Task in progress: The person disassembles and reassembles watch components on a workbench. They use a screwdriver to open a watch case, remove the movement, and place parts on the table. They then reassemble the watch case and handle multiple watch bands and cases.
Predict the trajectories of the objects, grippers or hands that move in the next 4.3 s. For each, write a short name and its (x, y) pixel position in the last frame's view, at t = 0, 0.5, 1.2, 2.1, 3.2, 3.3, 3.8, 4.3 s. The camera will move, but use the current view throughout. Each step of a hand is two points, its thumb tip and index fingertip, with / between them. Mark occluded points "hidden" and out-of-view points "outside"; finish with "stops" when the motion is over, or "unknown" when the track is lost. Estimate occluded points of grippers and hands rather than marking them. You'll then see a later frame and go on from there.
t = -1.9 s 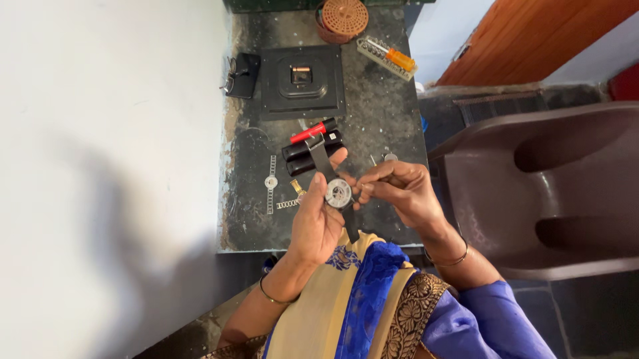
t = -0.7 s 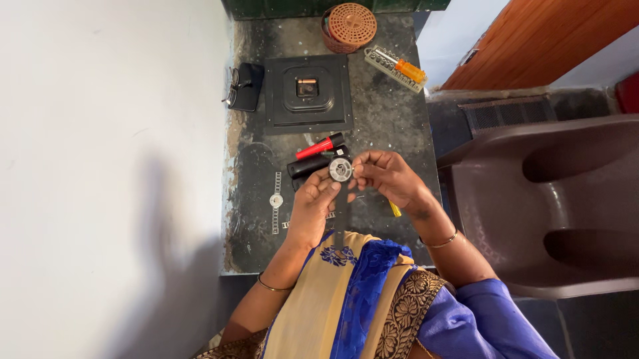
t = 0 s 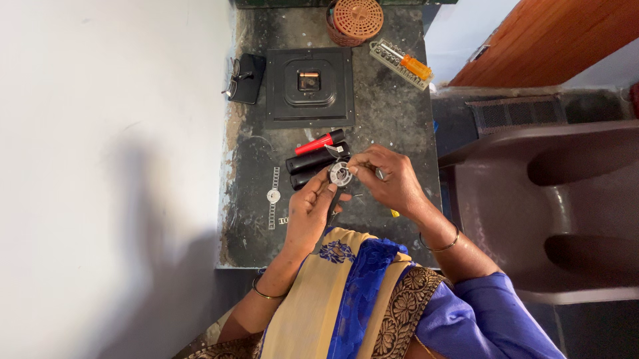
right hand: (354, 169)/(352, 164) (352, 172)/(347, 165) (354, 172)/(345, 167) (349, 182)/(338, 172) (347, 175)/(339, 171) (346, 175)/(342, 171) (350, 184)/(340, 177) (353, 172)/(346, 162)

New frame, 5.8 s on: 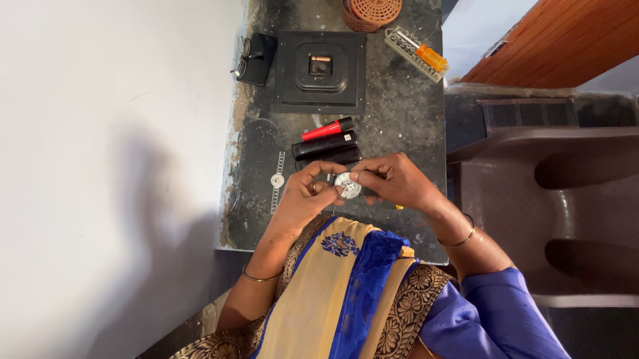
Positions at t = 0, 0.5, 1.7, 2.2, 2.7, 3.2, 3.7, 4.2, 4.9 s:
black-strap wristwatch: (347, 185) (345, 186) (347, 183) (346, 184) (344, 183) (343, 180) (333, 173) (334, 176) (339, 177)
left hand: (337, 189)/(342, 171) (338, 189)/(342, 175) (338, 187)/(343, 170) (338, 186)/(342, 173) (342, 182)/(341, 171) (340, 178)/(338, 171) (330, 173)/(330, 165) (332, 175)/(330, 168) (335, 177)/(337, 168)
right hand: (353, 176)/(347, 178) (350, 179)/(346, 177) (352, 175)/(347, 174) (351, 177)/(347, 174) (348, 177)/(345, 174) (346, 173)/(343, 173) (348, 168)/(347, 168) (344, 175)/(342, 165) (341, 172)/(338, 163)

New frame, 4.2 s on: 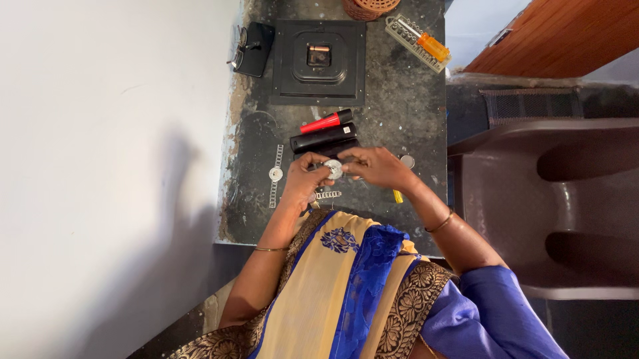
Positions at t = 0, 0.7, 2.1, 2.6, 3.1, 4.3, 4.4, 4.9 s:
round metal watch back cover: (407, 162) (407, 162) (408, 165) (400, 156) hidden (334, 162) stops
left hand: (331, 168)/(330, 161) (335, 170)/(337, 161) (303, 155)/(331, 159) (305, 150)/(339, 153) (310, 145)/(334, 145) (329, 161)/(335, 149) (331, 163)/(336, 146) (334, 164)/(335, 161)
right hand: (344, 168)/(342, 157) (341, 165)/(338, 156) (405, 170)/(410, 158) (399, 151)/(403, 144) (345, 165)/(340, 156) (339, 163)/(342, 151) (340, 161)/(341, 150) (339, 163)/(337, 155)

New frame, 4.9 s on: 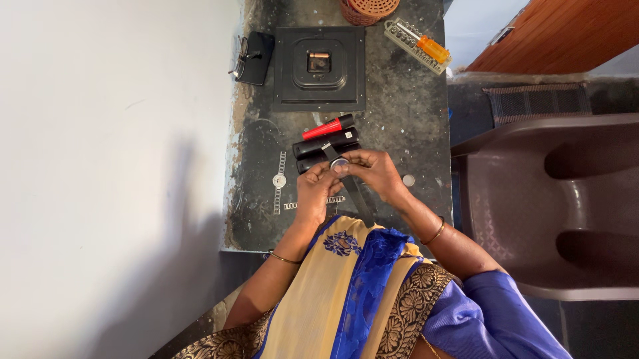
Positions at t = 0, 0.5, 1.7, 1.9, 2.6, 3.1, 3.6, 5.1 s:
black-strap wristwatch: (339, 167) (341, 169) (328, 166) (311, 165) (262, 164) stops
round metal watch back cover: (339, 167) (341, 168) (328, 166) (311, 164) (262, 164) stops
left hand: (336, 169)/(338, 166) (343, 170)/(342, 159) (318, 158)/(324, 163) (310, 161)/(310, 159) (263, 159)/(261, 148) (270, 165)/(252, 154) (271, 182)/(252, 170) (293, 185)/(282, 177)
right hand: (342, 168)/(339, 160) (348, 169)/(346, 161) (345, 156)/(337, 156) (350, 158)/(343, 157) (399, 155)/(394, 153) (389, 164)/(385, 161) (388, 165)/(383, 162) (343, 188)/(343, 186)

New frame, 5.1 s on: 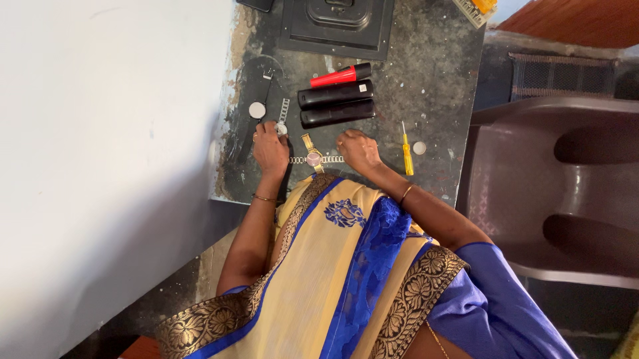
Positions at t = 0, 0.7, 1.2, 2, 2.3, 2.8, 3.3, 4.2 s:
silver link watch with white face: (281, 129) (279, 130) (270, 125) stops
silver link watch with pink face: (313, 158) (313, 158) (313, 158) (315, 158) (316, 161) (319, 164) (297, 155) (239, 110)
left hand: (285, 135)/(275, 125) (286, 136)/(275, 123) (280, 131)/(273, 129) (325, 164)/(304, 157) (325, 166)/(307, 158) (329, 169)/(316, 161) (303, 151)/(300, 154) (240, 107)/(238, 117)

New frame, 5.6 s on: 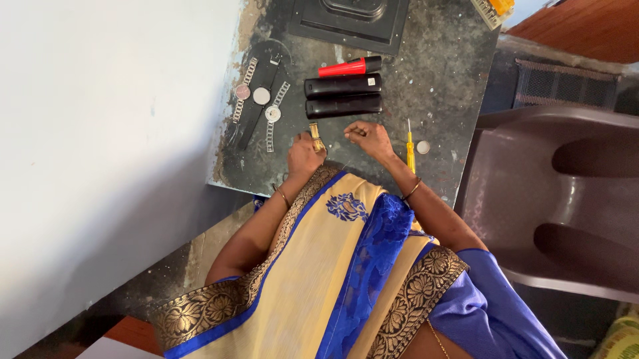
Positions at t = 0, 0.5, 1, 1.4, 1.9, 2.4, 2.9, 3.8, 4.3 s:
gold wristwatch: (318, 146) (317, 144) (333, 128) (349, 130) (379, 169) (371, 156) (367, 157) (366, 162) (369, 164)
left hand: (323, 146)/(311, 138) (321, 145)/(311, 141) (329, 126)/(327, 129) (348, 136)/(340, 137) (369, 164)/(370, 156) (358, 163)/(362, 164) (354, 167)/(362, 158) (355, 166)/(362, 161) (362, 170)/(367, 159)
right hand: (347, 135)/(347, 131) (349, 135)/(347, 130) (349, 136)/(346, 135) (365, 133)/(364, 128) (377, 158)/(375, 152) (405, 133)/(405, 125) (402, 145)/(399, 134) (378, 159)/(378, 144) (376, 160)/(370, 148)

